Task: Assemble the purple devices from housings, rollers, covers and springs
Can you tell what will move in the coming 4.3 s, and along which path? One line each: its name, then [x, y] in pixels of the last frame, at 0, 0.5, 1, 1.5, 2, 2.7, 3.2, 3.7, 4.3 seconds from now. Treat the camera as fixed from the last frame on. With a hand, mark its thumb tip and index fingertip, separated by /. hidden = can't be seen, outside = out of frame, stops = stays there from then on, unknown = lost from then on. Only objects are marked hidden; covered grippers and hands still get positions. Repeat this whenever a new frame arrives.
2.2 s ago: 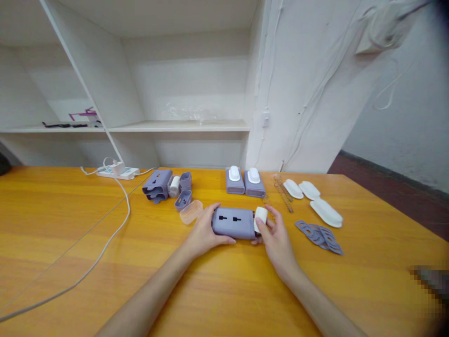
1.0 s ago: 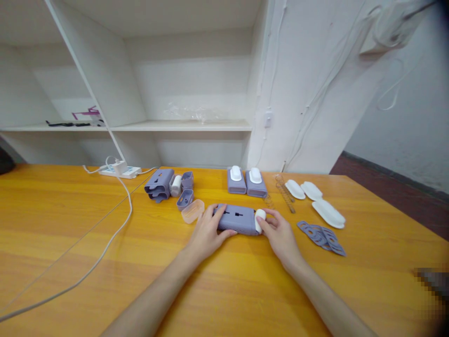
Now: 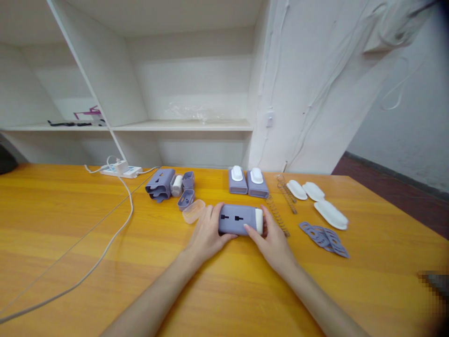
left hand: [234, 234]/[225, 205] [235, 236]/[226, 206] [236, 237]/[226, 207] [234, 238]/[226, 206] [235, 234]/[225, 205] [233, 231]/[222, 204] [233, 231]/[222, 204] [233, 231]/[222, 204] [201, 212]/[198, 209]
right hand: [250, 225]/[258, 207] [249, 224]/[253, 215] [247, 230]/[251, 217] [247, 238]/[252, 221] [250, 230]/[254, 206] [248, 229]/[251, 224] [254, 225]/[263, 203] [258, 223]/[263, 203] [263, 220]/[268, 206]

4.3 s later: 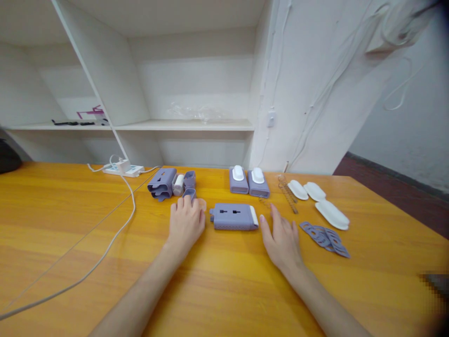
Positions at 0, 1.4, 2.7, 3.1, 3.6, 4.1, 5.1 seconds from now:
clear plastic cover: [199, 206] [268, 216] [258, 217] [260, 222] [263, 221] [263, 224] [261, 215]
left hand: [202, 210]/[199, 208] [232, 230]/[226, 210] [231, 231]/[219, 202] [230, 234]/[223, 204] [228, 231]/[221, 202] [229, 234]/[223, 202] [232, 229]/[223, 202]
right hand: [264, 219]/[269, 205] [266, 225]/[273, 200] [259, 231]/[259, 214] [258, 234]/[262, 207] [259, 234]/[262, 206] [258, 236]/[263, 205] [257, 226]/[260, 205]

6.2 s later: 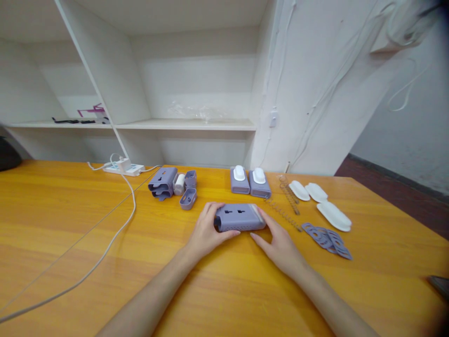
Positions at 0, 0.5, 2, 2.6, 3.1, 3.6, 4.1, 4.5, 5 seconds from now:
purple device housing: [237, 217] [235, 216] [239, 220] [244, 232] [245, 231] [244, 232] [238, 219] stops
white roller: [256, 213] [253, 210] [261, 220] hidden hidden hidden [258, 219] [260, 221] [259, 225]
clear plastic cover: [260, 216] [256, 212] [263, 222] hidden hidden hidden [261, 221] [262, 222] [261, 225]
white oval brush plate: [334, 216] [334, 216] [306, 200] [247, 221] [251, 211] [241, 220] [234, 208] stops
left hand: [236, 232]/[226, 205] [232, 227]/[225, 204] [235, 230]/[229, 208] [240, 241]/[234, 210] [241, 243]/[234, 210] [243, 241]/[237, 210] [234, 225]/[223, 202] [234, 226]/[227, 204] [238, 229]/[223, 208]
right hand: [256, 232]/[258, 207] [257, 233]/[253, 217] [302, 209]/[312, 206] [254, 232]/[249, 212] [258, 219]/[256, 208] [252, 227]/[246, 212] [250, 227]/[254, 208] stops

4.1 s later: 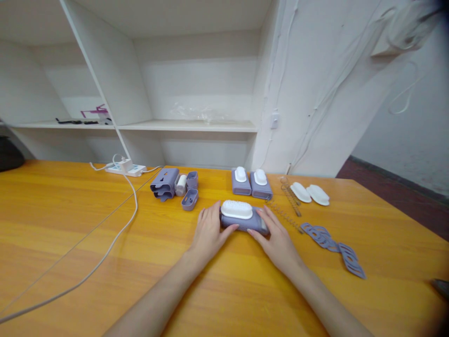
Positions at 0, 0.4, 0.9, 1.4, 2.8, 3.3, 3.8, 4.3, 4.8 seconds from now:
white roller: [260, 221] [262, 223] [261, 226] [260, 228] [262, 212] hidden hidden hidden hidden
clear plastic cover: [263, 223] [265, 223] [265, 226] [264, 228] [265, 213] [251, 197] stops
long metal spring: [285, 217] [285, 217] [285, 217] [285, 217] [285, 217] [285, 217] [281, 216] [291, 207] [288, 206]
purple slotted plate: [311, 231] [311, 231] [311, 231] [311, 231] [311, 231] [311, 231] [305, 231] [300, 231] [294, 231]
left hand: [236, 226]/[225, 203] [236, 228]/[229, 205] [240, 230]/[225, 209] [240, 233]/[224, 210] [233, 232]/[222, 200] [239, 235]/[230, 209] [227, 217]/[223, 212] [227, 218]/[224, 215] [230, 221]/[226, 219]
right hand: [252, 229]/[256, 210] [253, 231]/[255, 211] [252, 232]/[254, 212] [251, 237]/[253, 213] [269, 224]/[266, 211] [263, 225]/[261, 210] [283, 224]/[283, 212] [282, 216]/[288, 217] [282, 217]/[292, 205]

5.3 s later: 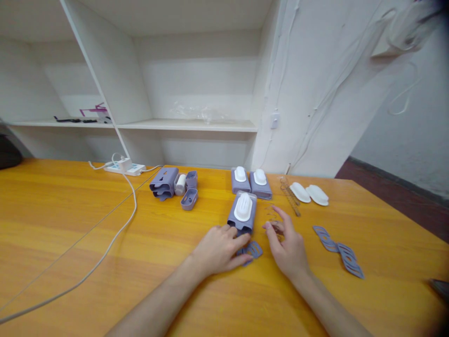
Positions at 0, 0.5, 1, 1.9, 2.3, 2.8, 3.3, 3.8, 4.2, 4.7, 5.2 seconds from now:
long metal spring: [275, 222] [270, 218] [266, 222] [256, 224] [257, 221] [272, 225] [273, 227] [274, 230] [276, 229] [275, 228] [274, 232]
purple slotted plate: [251, 250] [234, 237] [237, 235] [233, 228] [233, 227] [237, 229] [237, 228] [239, 227] [240, 226] [238, 228] [240, 234]
left hand: [251, 258]/[249, 239] [236, 237]/[228, 231] [240, 241]/[235, 240] [246, 232]/[243, 226] [245, 231]/[240, 225] [249, 240]/[248, 227] [246, 239]/[247, 227] [239, 229]/[246, 221] [242, 230]/[243, 216] [243, 228]/[235, 225] [247, 232]/[244, 222]
right hand: [269, 225]/[273, 208] [271, 227]/[270, 214] [263, 227]/[260, 217] [257, 236]/[249, 221] [253, 232]/[252, 216] [257, 228]/[254, 227] [256, 230]/[253, 227] [257, 232]/[251, 225] [257, 232]/[252, 225] [256, 230]/[252, 225] [253, 234]/[250, 228]

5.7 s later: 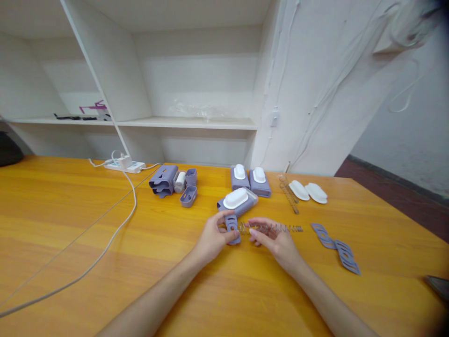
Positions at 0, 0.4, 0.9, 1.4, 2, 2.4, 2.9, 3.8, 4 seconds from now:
long metal spring: [271, 227] [271, 228] [268, 227] [266, 223] [267, 224] [267, 223] [266, 226] [257, 222] [263, 230]
purple slotted plate: [233, 229] [234, 232] [238, 235] [241, 237] stops
left hand: [243, 232]/[235, 214] [239, 223]/[234, 216] [241, 227]/[237, 221] [245, 232]/[240, 222] [246, 233]/[240, 222] [247, 234]/[241, 222] [246, 235]/[240, 221] [242, 238]/[240, 222] [242, 240]/[241, 224]
right hand: [251, 231]/[249, 224] [251, 232]/[248, 225] [250, 232]/[252, 216] [249, 232]/[252, 214] [249, 233]/[252, 214] [250, 233]/[252, 214] [248, 235]/[250, 215] [244, 238]/[245, 228] [244, 241]/[245, 231]

